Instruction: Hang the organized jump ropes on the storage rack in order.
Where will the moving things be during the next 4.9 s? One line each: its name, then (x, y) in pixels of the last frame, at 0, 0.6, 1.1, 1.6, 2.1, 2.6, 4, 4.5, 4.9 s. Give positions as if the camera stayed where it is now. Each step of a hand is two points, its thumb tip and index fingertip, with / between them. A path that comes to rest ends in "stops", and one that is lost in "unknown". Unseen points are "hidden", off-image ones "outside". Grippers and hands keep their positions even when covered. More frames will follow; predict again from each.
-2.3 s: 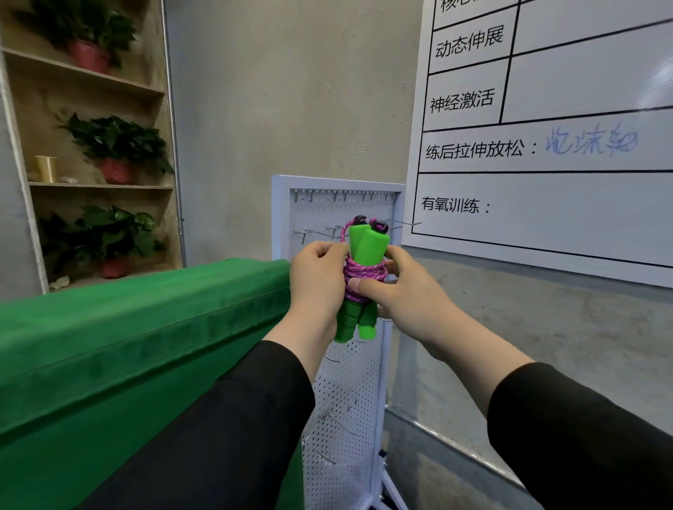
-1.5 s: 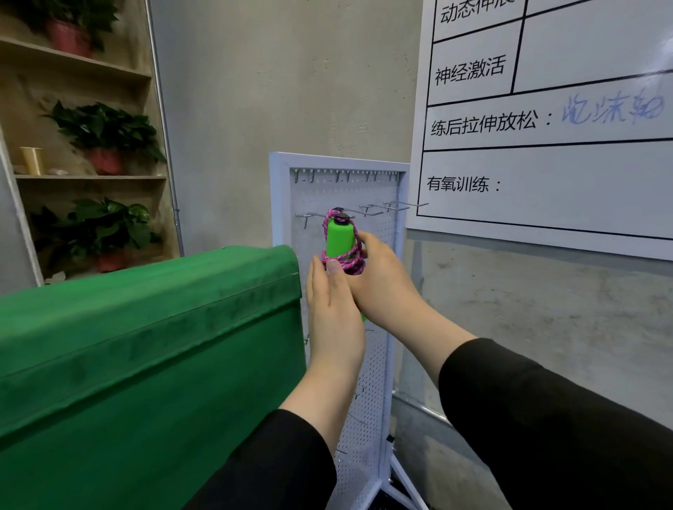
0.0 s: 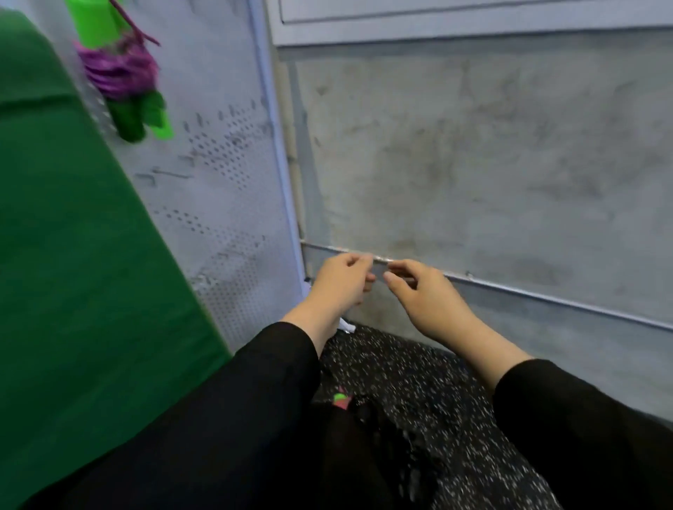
black jump rope: hidden (368, 407) (365, 399) (377, 370) (416, 304) (421, 192) (171, 5) (175, 8) (173, 13)
left hand: (369, 254)/(374, 266) (366, 355)/(356, 354) (356, 410)/(359, 417) (358, 345)/(344, 347) (411, 286)/(411, 282) (402, 158)/(396, 172) (211, 158)/(232, 157) (217, 163)/(236, 163) (218, 163)/(237, 162)
right hand: (384, 275)/(386, 267) (381, 371)/(386, 366) (360, 405)/(363, 413) (383, 387)/(382, 376) (428, 325)/(421, 292) (373, 225)/(400, 180) (190, 38)/outside (194, 41)/outside (190, 51)/(208, 7)

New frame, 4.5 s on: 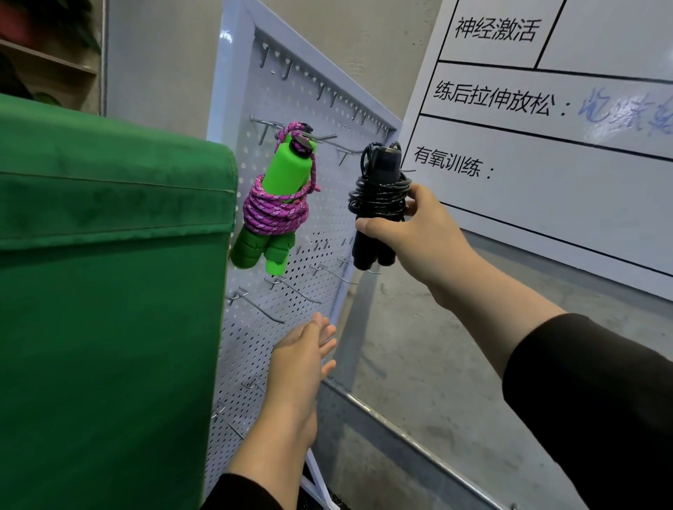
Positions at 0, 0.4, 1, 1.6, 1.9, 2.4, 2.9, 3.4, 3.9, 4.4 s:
right hand: (362, 217)/(388, 187) (354, 224)/(381, 192) (358, 220)/(380, 189) (359, 223)/(375, 193) (360, 221)/(394, 178) (370, 224)/(407, 181) (364, 224)/(396, 180) stops

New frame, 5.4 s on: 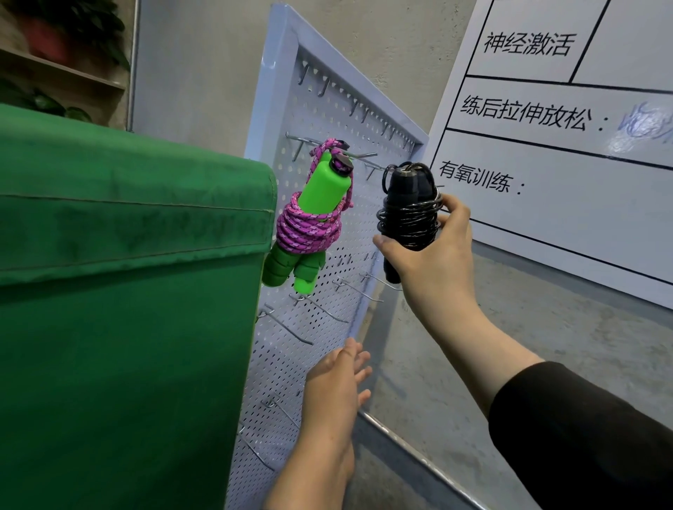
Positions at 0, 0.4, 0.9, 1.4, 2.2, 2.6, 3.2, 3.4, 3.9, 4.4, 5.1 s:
black jump rope: (408, 220) (400, 220) (372, 210) (363, 208) hidden hidden hidden hidden hidden (356, 214) (356, 214)
black jump rope: hidden hidden hidden hidden hidden hidden outside outside outside outside (461, 389)
left hand: (350, 341)/(365, 347) (350, 342)/(366, 348) (345, 342)/(363, 347) (327, 343)/(342, 346) (397, 444)/(404, 468) outside outside outside outside outside (434, 379)/(452, 364)
right hand: (377, 236)/(432, 198) (370, 236)/(422, 194) (344, 224)/(390, 185) (333, 220)/(377, 186) outside outside outside outside outside outside (430, 403)/(455, 364)

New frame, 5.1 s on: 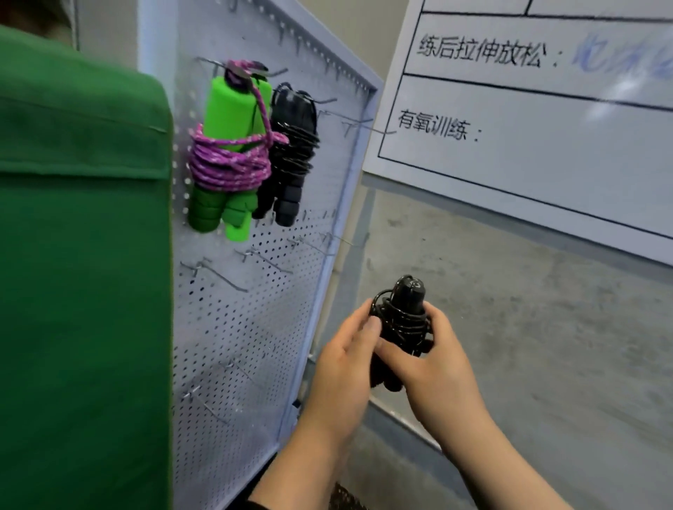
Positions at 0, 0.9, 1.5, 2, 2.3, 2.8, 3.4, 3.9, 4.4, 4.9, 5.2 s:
black jump rope: (401, 329) (384, 167) (378, 163) (370, 161) (364, 167) (348, 157) (333, 157) hidden hidden hidden hidden
left hand: (375, 321)/(393, 306) (292, 294)/(307, 291) (286, 296)/(301, 291) (282, 294)/(299, 292) (287, 296)/(302, 293) (283, 297)/(296, 294) (287, 299)/(304, 300) (345, 363)/(351, 374) outside outside outside
right hand: (371, 344)/(397, 306) (363, 179)/(397, 142) (355, 174)/(388, 142) (345, 167)/(378, 144) (343, 178)/(372, 151) (325, 165)/(354, 148) (314, 165)/(353, 140) (386, 437)/(397, 415) outside outside outside

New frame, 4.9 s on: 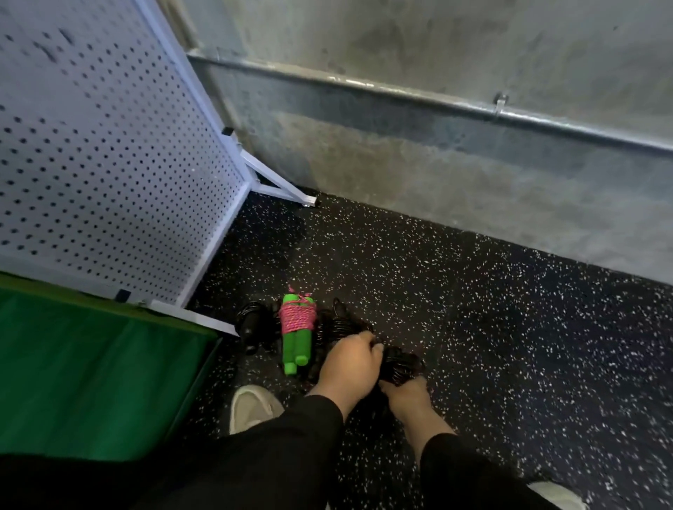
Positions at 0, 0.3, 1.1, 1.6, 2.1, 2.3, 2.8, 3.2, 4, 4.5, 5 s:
black jump rope: (400, 372) (399, 371) outside hidden hidden hidden hidden hidden hidden hidden hidden
left hand: (380, 342)/(375, 343) (371, 317)/(372, 315) outside unknown
right hand: (380, 384)/(410, 384) (381, 378)/(398, 377) (354, 151)/outside unknown

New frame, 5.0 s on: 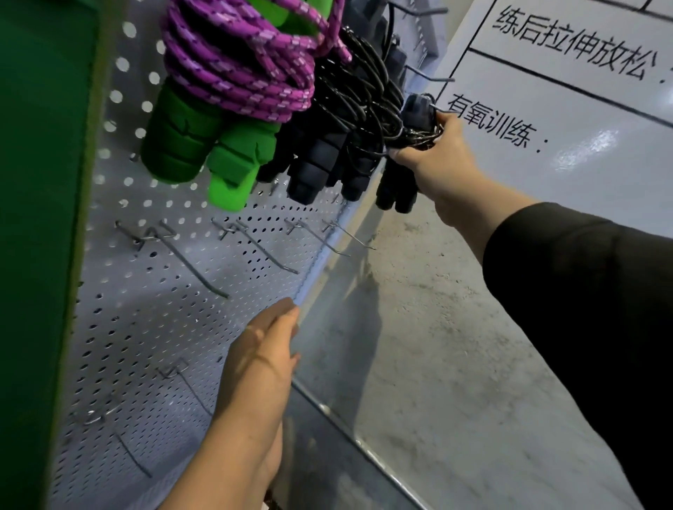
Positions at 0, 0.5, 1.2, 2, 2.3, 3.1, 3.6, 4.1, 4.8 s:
black jump rope: (411, 147) (408, 150) (397, 160) stops
black jump rope: hidden hidden hidden outside outside outside outside outside (227, 422)
left hand: (293, 312)/(298, 299) (309, 305)/(308, 307) (354, 361)/(360, 361) outside outside outside/(349, 501) outside (319, 436)/(377, 435) (135, 361)/(216, 346)
right hand: (392, 153)/(424, 124) (389, 152)/(426, 124) (413, 372)/(427, 348) outside outside outside outside outside/(354, 460) (170, 453)/(243, 356)

